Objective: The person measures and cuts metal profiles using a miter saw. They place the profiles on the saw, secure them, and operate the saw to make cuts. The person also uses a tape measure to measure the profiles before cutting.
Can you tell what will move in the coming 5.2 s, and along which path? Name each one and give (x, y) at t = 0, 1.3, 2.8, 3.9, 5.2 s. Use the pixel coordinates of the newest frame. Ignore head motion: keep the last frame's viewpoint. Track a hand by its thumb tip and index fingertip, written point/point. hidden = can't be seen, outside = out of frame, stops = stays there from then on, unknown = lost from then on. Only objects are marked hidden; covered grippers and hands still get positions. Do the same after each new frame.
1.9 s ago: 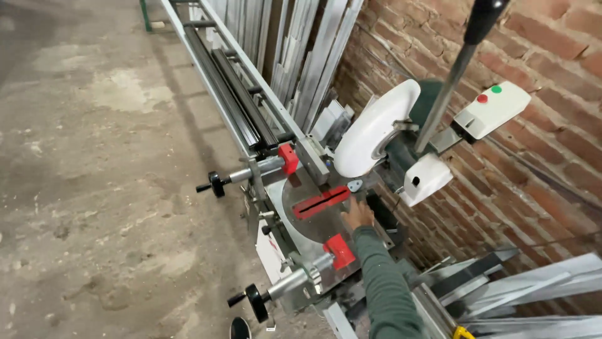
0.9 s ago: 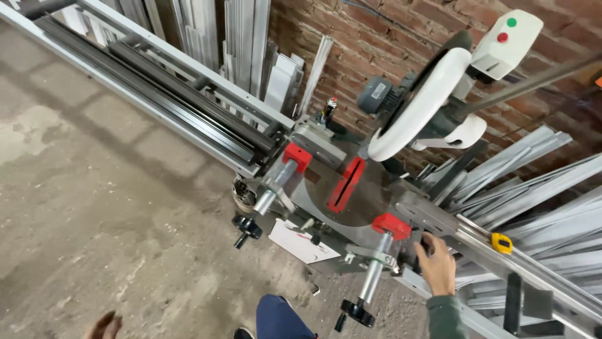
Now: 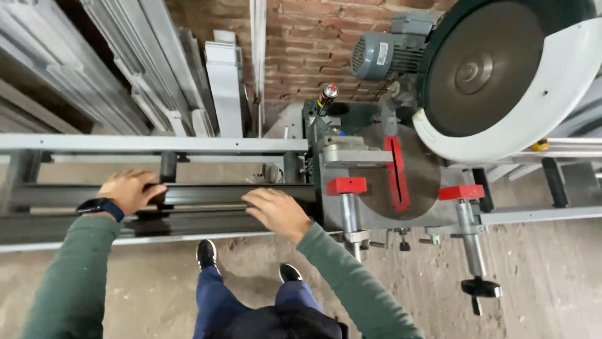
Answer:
dark metal profile: (179, 195) (156, 193) (45, 188) (61, 197) (35, 125)
dark metal profile: hidden hidden (77, 199) (89, 211) (60, 208)
left hand: (164, 190)/(158, 179) (123, 203)/(127, 194) outside (32, 184)/(39, 181) (40, 201)/(54, 175)
right hand: (249, 214)/(245, 197) (199, 200)/(203, 193) (103, 201)/(105, 190) (97, 184)/(112, 183) (128, 149)/(136, 142)

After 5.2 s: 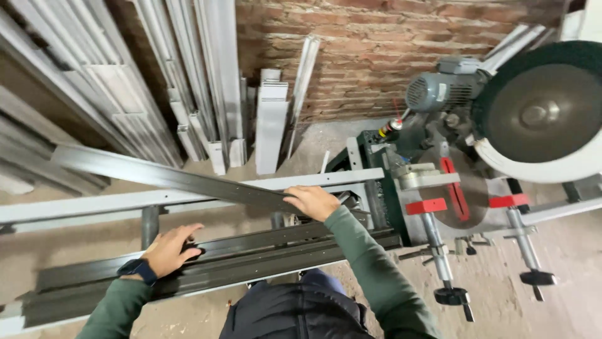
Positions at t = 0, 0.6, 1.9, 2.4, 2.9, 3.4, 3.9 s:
dark metal profile: (212, 187) (274, 196) (375, 199) (394, 208) stops
dark metal profile: (193, 254) (272, 228) stops
miter saw head with white guard and lever: (536, 115) (536, 115) (536, 115) (536, 115) (536, 115) (588, 143) (517, 155)
left hand: (200, 252)/(202, 226) (257, 225)/(257, 194) (373, 213)/(364, 192) (478, 295)/(472, 284) (465, 254)/(457, 252) (461, 242)/(459, 247) (460, 242)/(457, 246)
right hand: (287, 200)/(287, 192) (323, 210)/(323, 193) (578, 288)/(590, 280) (580, 239)/(594, 224) outside outside outside

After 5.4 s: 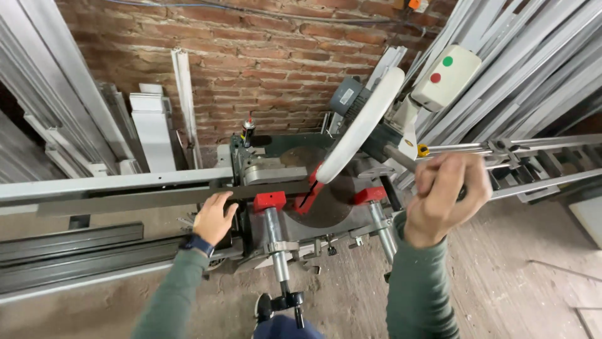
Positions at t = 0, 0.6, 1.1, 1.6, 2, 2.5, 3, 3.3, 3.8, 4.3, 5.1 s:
dark metal profile: (179, 198) (186, 195) (199, 190) (200, 193) (202, 193) (207, 190) (198, 194) (191, 194) (187, 196) (189, 195) (193, 193)
miter saw head with white guard and lever: (365, 127) (377, 105) stops
left hand: (234, 208)/(230, 195) (242, 196)/(244, 181) (247, 194)/(246, 178) (251, 193)/(245, 180) (254, 193)/(246, 180) (253, 193)/(245, 180) (250, 193)/(243, 181) stops
right hand: (459, 156)/(436, 170) (549, 44)/(574, 43) (309, 294)/(327, 281) (291, 292)/(313, 276) (288, 295)/(312, 276) (291, 309)/(305, 285) (292, 306)/(297, 301) (269, 311)/(273, 309) (282, 309)/(279, 308) (278, 292)/(305, 278) (470, 189)/(453, 169)

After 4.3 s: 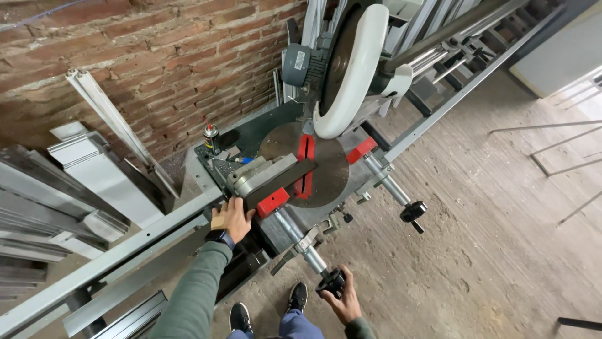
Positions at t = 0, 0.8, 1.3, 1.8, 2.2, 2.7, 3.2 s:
dark metal profile: (193, 245) (196, 240) (189, 245) (181, 254) (181, 252) stops
miter saw head with white guard and lever: (350, 71) (350, 71) (342, 83) (323, 114) (325, 125) stops
right hand: (325, 291)/(341, 265) (495, 149)/(465, 128) (573, 45)/(539, 83) (417, 258)/(412, 274) (398, 276)/(393, 288) (394, 277)/(389, 290) (389, 279)/(384, 292)

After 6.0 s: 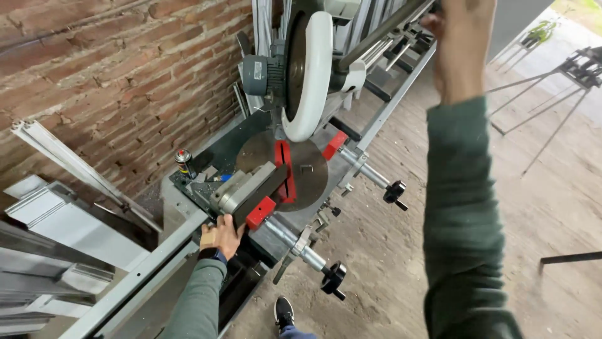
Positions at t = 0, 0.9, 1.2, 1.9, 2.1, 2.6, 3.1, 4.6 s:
dark metal profile: (186, 281) (189, 267) (185, 275) (70, 332) outside (180, 269) (195, 261) (210, 253)
left hand: (244, 224)/(228, 221) (246, 223)/(231, 220) (244, 228)/(226, 224) outside outside (231, 242)/(219, 230) (225, 238)/(211, 237) (240, 224)/(232, 216)

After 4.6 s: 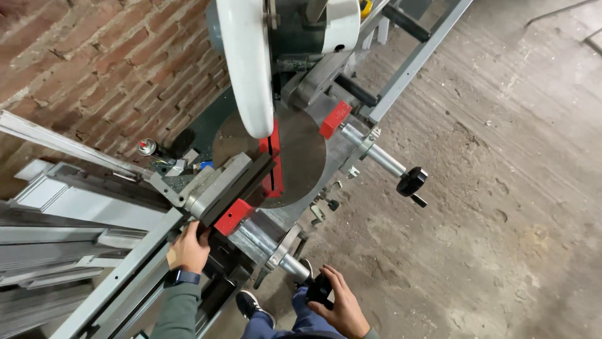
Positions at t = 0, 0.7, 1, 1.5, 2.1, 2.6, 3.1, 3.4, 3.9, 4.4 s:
dark metal profile: (169, 268) (171, 266) (171, 269) (168, 266) (160, 281) (161, 281) (159, 278) (161, 283) (158, 278) (155, 281)
miter saw head with white guard and lever: (259, 47) (259, 47) (259, 47) (259, 47) (259, 47) (259, 47) (235, 56) (212, 135) (226, 144) (230, 144)
right hand: (310, 304)/(322, 268) (311, 304)/(319, 267) (310, 304)/(319, 266) (316, 293)/(319, 263) (321, 278)/(320, 265) (391, 225)/(374, 188) outside outside outside outside

